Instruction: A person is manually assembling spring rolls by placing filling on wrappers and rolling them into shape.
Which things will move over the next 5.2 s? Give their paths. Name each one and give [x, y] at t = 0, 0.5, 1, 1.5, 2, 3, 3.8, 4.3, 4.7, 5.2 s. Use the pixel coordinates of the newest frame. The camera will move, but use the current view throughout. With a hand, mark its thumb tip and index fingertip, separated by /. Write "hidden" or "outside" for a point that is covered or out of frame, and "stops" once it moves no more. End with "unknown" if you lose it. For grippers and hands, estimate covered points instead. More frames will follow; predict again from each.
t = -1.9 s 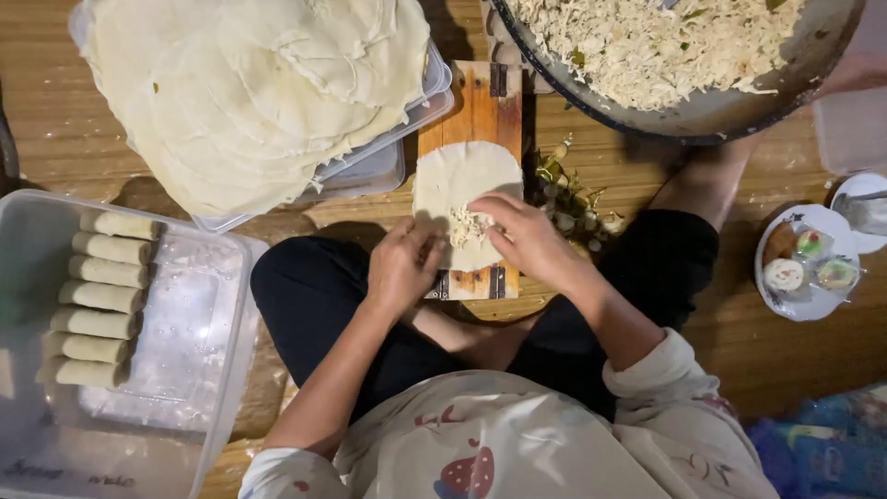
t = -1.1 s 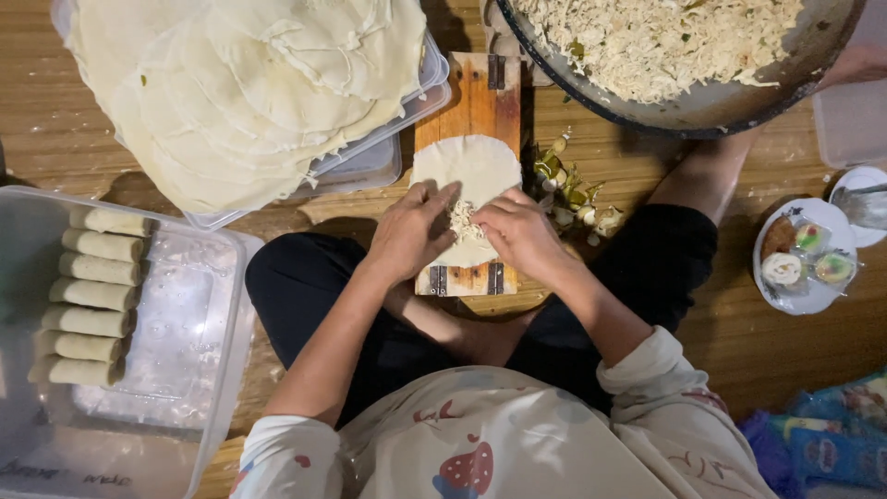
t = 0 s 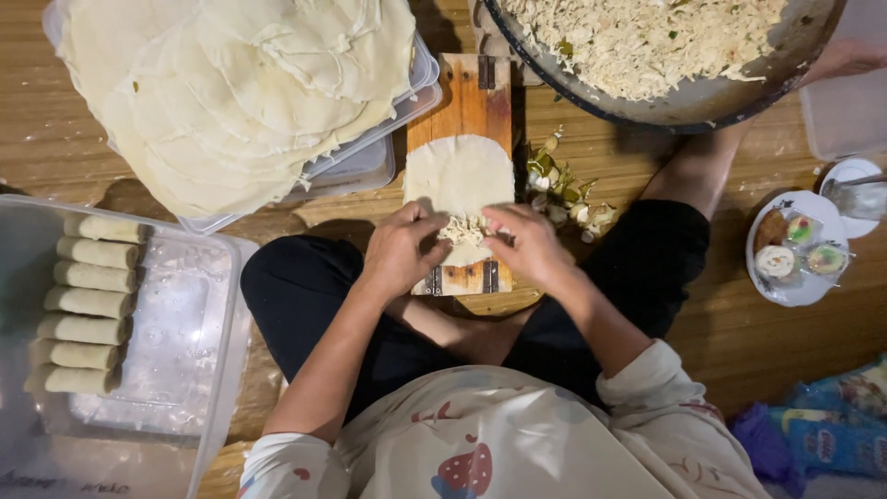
left hand: [447, 248]/[448, 227] [451, 237]/[444, 229] [448, 229]/[441, 218] [445, 230]/[438, 219] [446, 231]/[437, 221] [426, 237]/[421, 235] [484, 255]/[465, 238] [473, 269]/[476, 266] [457, 268]/[455, 250] [445, 226]/[440, 225]
right hand: [486, 241]/[479, 213] [557, 105]/[553, 94] [551, 36]/[547, 27] [558, 33]/[554, 33] [553, 51]/[553, 52] [494, 235]/[495, 207] [689, 104]/[669, 121] [497, 252]/[499, 244] [487, 261]/[483, 256] [486, 228]/[484, 211]

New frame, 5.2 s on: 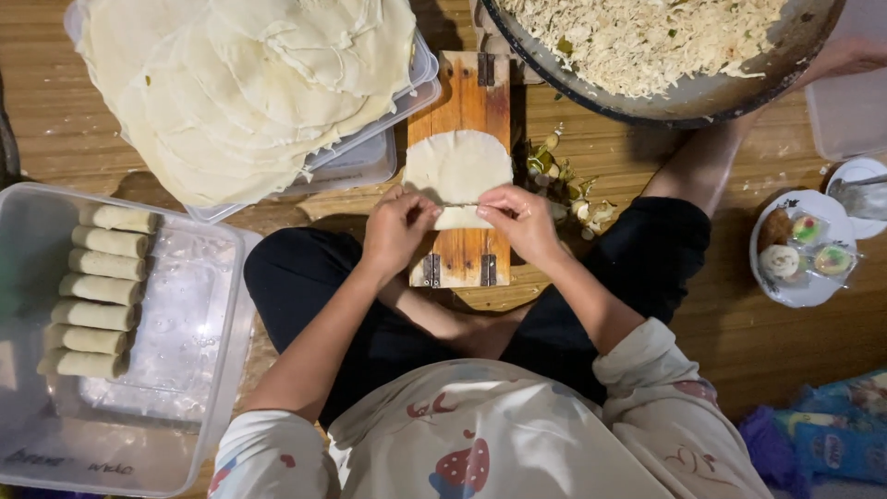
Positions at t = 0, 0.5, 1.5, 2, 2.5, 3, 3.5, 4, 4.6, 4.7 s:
spring roll wrapper (rolled with filling): [457, 180] [455, 175] [453, 178] [436, 174] [444, 178] [438, 177] [440, 165] [442, 169] [452, 176] [453, 176]
left hand: [440, 212]/[434, 212] [459, 252]/[476, 211] [475, 241]/[486, 219] [457, 241]/[467, 207] [475, 248]/[464, 207] [416, 221]/[410, 222] [443, 220]/[442, 214] [442, 230]/[443, 218] [453, 238]/[436, 198] [448, 236]/[443, 210]
right hand: [479, 214]/[478, 198] [482, 211]/[478, 185] [486, 272]/[506, 244] [458, 283]/[492, 251] [493, 255]/[505, 229] [420, 231]/[424, 230] [421, 182]/[429, 160] [428, 174]/[432, 142] [464, 239]/[469, 208] [464, 235]/[464, 209]

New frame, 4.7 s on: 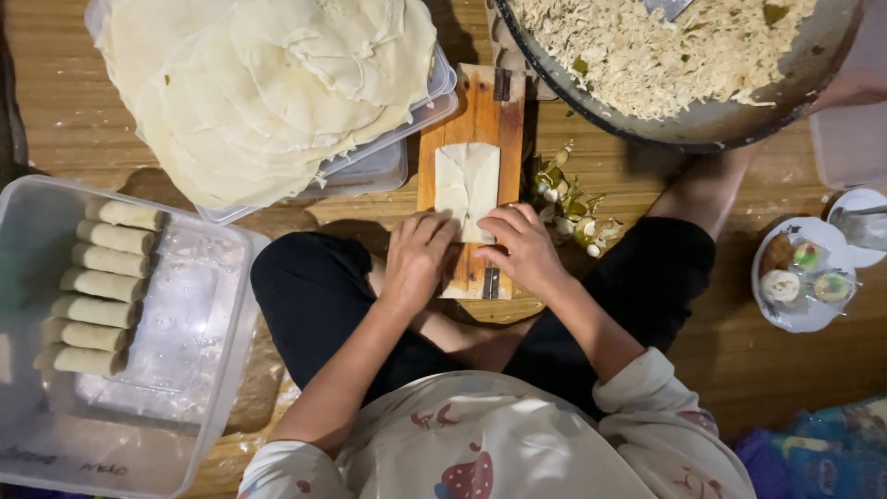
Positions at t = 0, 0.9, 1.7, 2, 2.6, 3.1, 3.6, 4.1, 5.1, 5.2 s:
spring roll wrapper (rolled with filling): [467, 191] [469, 178] [477, 169] [479, 148] [480, 182] [463, 218] [460, 216] [398, 286] [84, 388] [74, 388]
left hand: [460, 251]/[456, 225] [457, 225]/[458, 193] [463, 191]/[465, 153] [448, 144]/[466, 117] [462, 175]/[468, 160] [464, 253]/[456, 190] [451, 215]/[440, 162] [398, 289]/[383, 262] [65, 372]/[75, 387] [49, 378]/[48, 399]
right hand: [476, 251]/[478, 225] [477, 223]/[480, 196] [484, 187]/[486, 158] [488, 147]/[486, 135] [491, 178]/[482, 173] [450, 257]/[471, 199] [458, 238]/[457, 209] [408, 300]/[403, 252] [419, 316]/[410, 297] [419, 314]/[406, 291]

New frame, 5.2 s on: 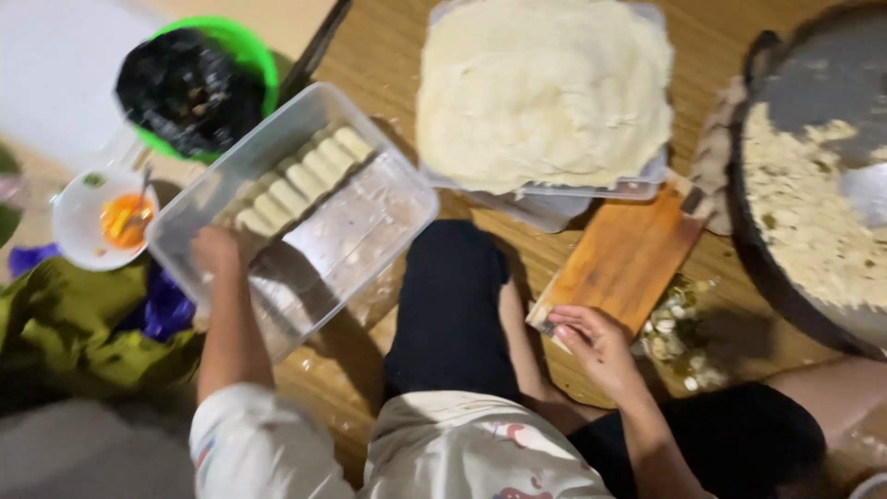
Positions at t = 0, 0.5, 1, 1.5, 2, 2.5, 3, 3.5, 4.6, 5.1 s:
thin spring roll wrapper: hidden hidden [616, 91] [627, 83] [606, 69] [548, 63] [502, 246] [610, 323] [665, 384] [708, 235]
left hand: [227, 221]/[214, 236] [560, 109]/[562, 109] [642, 69]/[631, 79] [637, 52]/[654, 46] [598, 39]/[593, 37] [510, 62]/[518, 59] [528, 188]/[518, 202] [582, 281]/[585, 285] [627, 343]/[642, 342] [660, 220]/[686, 219]
right hand: [557, 334]/[555, 309] [581, 300]/[581, 285] [621, 294]/[614, 281] [655, 108]/[676, 85] [600, 63]/[606, 69] [532, 65]/[536, 76] [545, 185]/[545, 201] [658, 361]/[664, 345] [718, 405]/[733, 388] [749, 271]/[753, 260]

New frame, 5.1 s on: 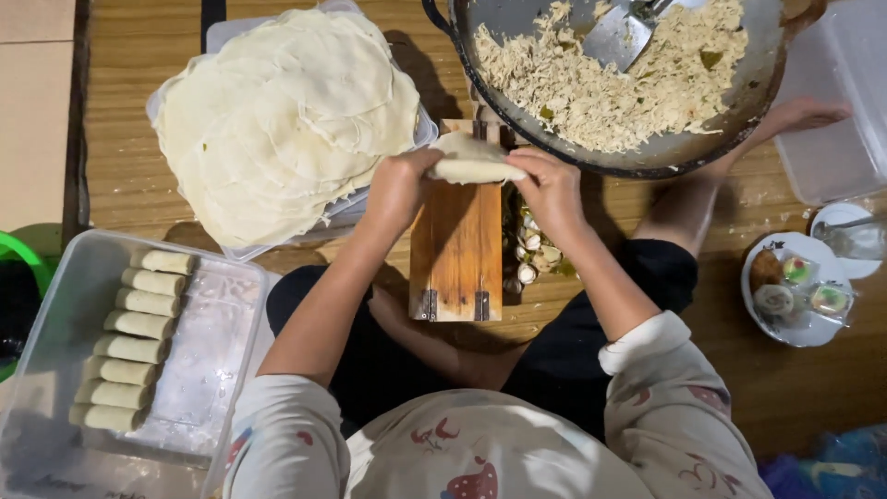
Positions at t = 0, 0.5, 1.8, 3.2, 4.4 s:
thin spring roll wrapper: [471, 161] [457, 221] [446, 218] stops
portion of shredded chicken filling: hidden hidden [540, 43] [453, 246] [455, 253]
left hand: [428, 172]/[445, 159] [426, 268]/[429, 240] [422, 270]/[414, 229] [443, 256]/[444, 247] [451, 258]/[452, 249]
right hand: [510, 173]/[504, 163] [493, 259]/[485, 241] [535, 44]/[525, 42] [462, 252]/[457, 244] [466, 255]/[456, 245]

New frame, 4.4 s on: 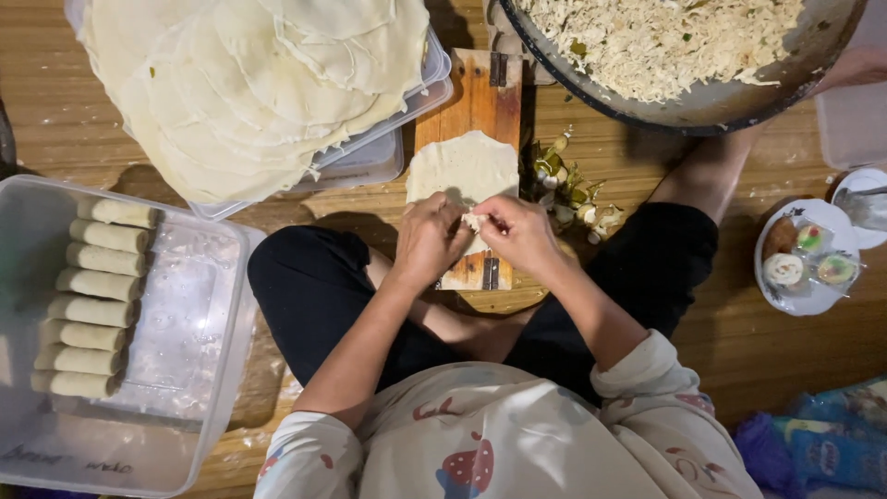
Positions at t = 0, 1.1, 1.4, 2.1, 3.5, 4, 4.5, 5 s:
left hand: [465, 227]/[467, 216] [453, 221]/[465, 194] [460, 227]/[459, 212] [452, 232]/[458, 212] [480, 263]/[456, 238] [448, 209]/[448, 209] [467, 238]/[480, 205] [481, 250]/[485, 216]
right hand: [484, 226]/[474, 214] [703, 104]/[677, 112] [482, 214]/[475, 207] [461, 238]/[460, 208] [484, 245]/[481, 241] [488, 215]/[486, 203] [489, 218]/[490, 198] [504, 228]/[523, 203]

